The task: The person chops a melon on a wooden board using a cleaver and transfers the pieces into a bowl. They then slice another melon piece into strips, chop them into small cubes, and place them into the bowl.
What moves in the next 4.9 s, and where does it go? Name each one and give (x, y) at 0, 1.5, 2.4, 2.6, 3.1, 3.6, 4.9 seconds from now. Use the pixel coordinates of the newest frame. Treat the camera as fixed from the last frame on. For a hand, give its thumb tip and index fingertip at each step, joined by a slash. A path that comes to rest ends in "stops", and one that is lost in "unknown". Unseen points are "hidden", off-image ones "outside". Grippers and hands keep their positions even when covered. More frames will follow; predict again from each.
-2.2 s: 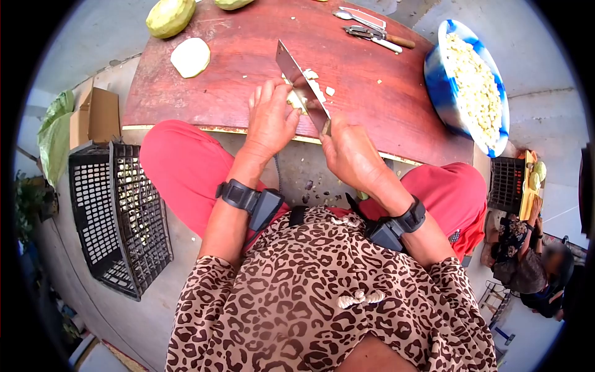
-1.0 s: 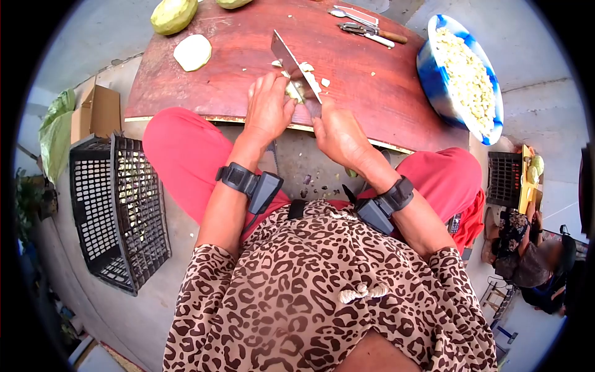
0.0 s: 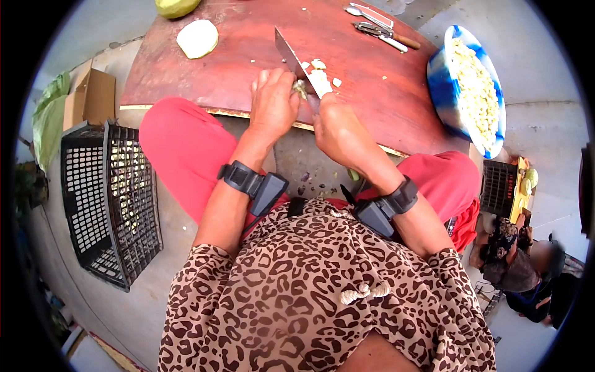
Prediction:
cleaver with green handle: (301, 76) (331, 92) (329, 75) (340, 73) (379, 94) (353, 100) (331, 88)
diced melon pieces: (312, 84) hidden hidden (295, 64) (295, 64) (323, 83) (328, 68)
left hand: (295, 93)/(295, 79) (293, 50)/(292, 49) (265, 46)/(314, 51) (266, 44)/(311, 51) (285, 48)/(287, 49) (328, 92)/(309, 57) (309, 22)/(316, 30)
right hand: (321, 117)/(329, 113) (339, 127)/(337, 127) (338, 103)/(334, 106) (344, 97)/(342, 101) (375, 114)/(375, 114) (350, 129)/(349, 125) (322, 107)/(321, 106)

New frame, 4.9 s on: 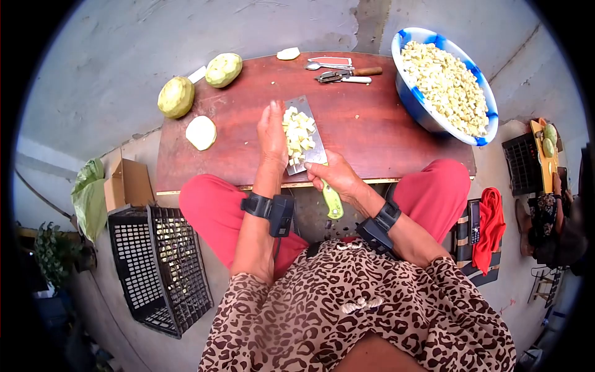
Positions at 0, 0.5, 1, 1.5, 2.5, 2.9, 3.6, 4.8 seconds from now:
cleaver with green handle: (308, 147) (305, 146) (302, 148) (302, 148) (436, 73) (472, 85) (459, 113) (491, 124)
diced melon pieces: (297, 133) (295, 133) (294, 133) (292, 134) (428, 54) hidden hidden hidden
left hand: (272, 102)/(284, 103) (242, 103)/(267, 97) (237, 109)/(250, 99) (258, 107)/(269, 100) (257, 119)/(266, 117) (273, 124)/(275, 122) (279, 128)/(281, 125) (280, 130)/(281, 125)
right hand: (305, 164)/(305, 163) (308, 164)/(306, 162) (310, 164)/(309, 163) (308, 166)/(308, 165) (440, 94)/(438, 94) (473, 112)/(480, 110) (453, 145)/(468, 131) (498, 155)/(494, 159)

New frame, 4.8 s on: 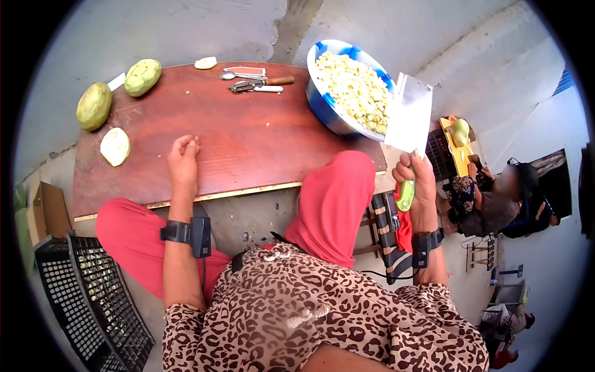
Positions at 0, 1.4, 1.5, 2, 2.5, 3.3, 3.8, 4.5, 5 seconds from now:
cleaver with green handle: (408, 124) (258, 128) (259, 128) (258, 125) (252, 135) (251, 142) (246, 144) (241, 146) (237, 144)
round white melon slice: (115, 146) (132, 152) (158, 149) (193, 136) (216, 152) (220, 153) (224, 150) stops
left hand: (193, 141)/(194, 136) (131, 152)/(119, 139) (152, 157)/(141, 142) (197, 156)/(176, 128) (216, 176)/(211, 138) (213, 174)/(212, 142) (224, 162)/(222, 144) (225, 162)/(226, 142) (226, 163)/(228, 144)
right hand: (416, 150)/(412, 154) (269, 153)/(268, 154) (269, 151)/(269, 152) (266, 159)/(269, 157) (264, 165)/(273, 164) (263, 172)/(270, 167) (264, 178)/(269, 170) (263, 180)/(269, 172) (257, 177)/(266, 173)

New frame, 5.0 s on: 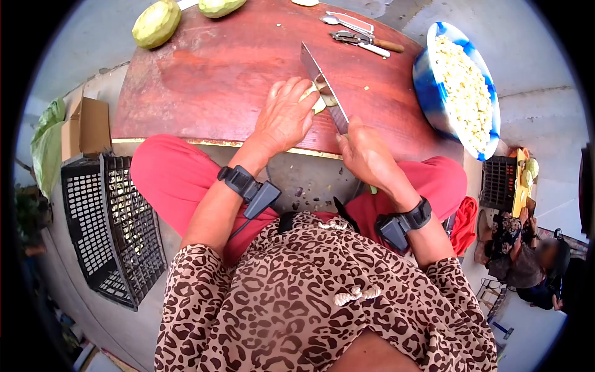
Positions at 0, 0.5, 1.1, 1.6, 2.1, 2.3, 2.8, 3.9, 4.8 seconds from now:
cleaver with green handle: (329, 97) (330, 96) (328, 96) (328, 100) (326, 96) (328, 95) (320, 98) stops
left hand: (309, 113)/(317, 94) (309, 111)/(313, 90) (310, 113)/(313, 93) (311, 112)/(312, 94) (308, 115)/(309, 95) (309, 114)/(308, 94) (308, 114)/(308, 96) (306, 117)/(306, 95) (303, 118)/(303, 96)

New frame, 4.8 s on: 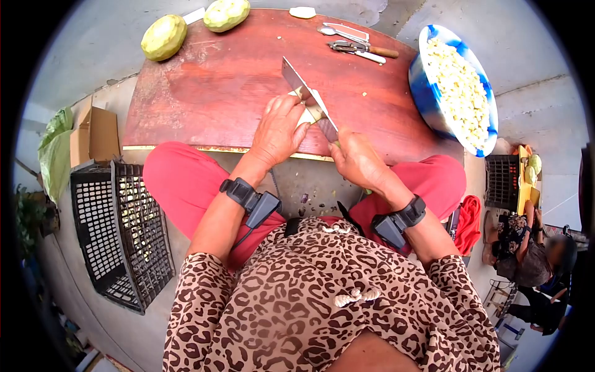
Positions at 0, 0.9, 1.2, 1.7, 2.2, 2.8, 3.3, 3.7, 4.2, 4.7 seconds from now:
cleaver with green handle: (315, 107) (308, 107) (315, 105) (311, 114) (308, 106) (304, 111) (306, 110) (307, 110) (306, 118) (299, 107)
left hand: (304, 126)/(303, 104) (303, 127)/(300, 105) (300, 126)/(293, 105) (300, 127)/(295, 108) (297, 127)/(291, 107) (295, 128)/(293, 109) (295, 129)/(292, 110) (294, 129)/(287, 109) stops
right hand: (333, 148)/(343, 145) (330, 146)/(335, 140) (332, 148)/(341, 143) (334, 153)/(340, 147) (328, 150)/(334, 142) (322, 150)/(329, 144) (323, 148)/(330, 141) (328, 151)/(336, 144) (328, 156)/(336, 150) (319, 147)/(325, 138)

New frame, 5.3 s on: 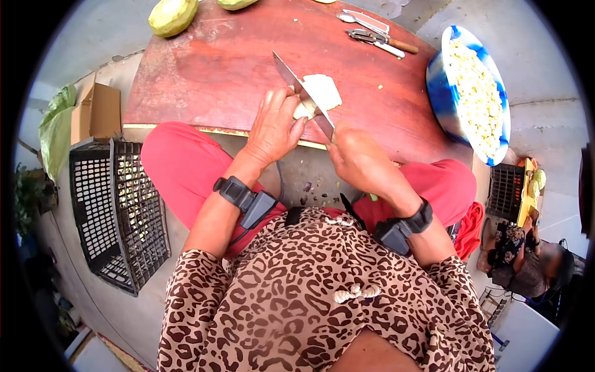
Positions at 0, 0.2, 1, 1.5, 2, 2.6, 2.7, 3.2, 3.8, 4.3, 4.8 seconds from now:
cleaver with green handle: (311, 105) (304, 93) (305, 105) (308, 100) (302, 104) (303, 104) (303, 104) (296, 100) (307, 107) (303, 110) (332, 90)
round white melon slice: (317, 96) (319, 96) (316, 95) (316, 96) (315, 97) (315, 94) (315, 94) (315, 96) (317, 96) (314, 95) (304, 100)
left hand: (302, 119)/(299, 98) (302, 120)/(299, 98) (298, 120)/(295, 101) (295, 121)/(291, 101) (295, 122)/(293, 104) (290, 119)/(286, 104) (292, 121)/(287, 105) (290, 119)/(288, 104) (291, 120)/(289, 106) (290, 121)/(289, 106) (289, 120)/(292, 100)
right hand: (333, 146)/(339, 139) (325, 135)/(332, 129) (324, 146)/(332, 139) (325, 147)/(333, 134) (318, 147)/(330, 141) (322, 150)/(329, 136) (322, 152)/(330, 140) (317, 145)/(319, 129) (325, 149)/(330, 137) (320, 148)/(325, 138) (338, 128)/(339, 120)

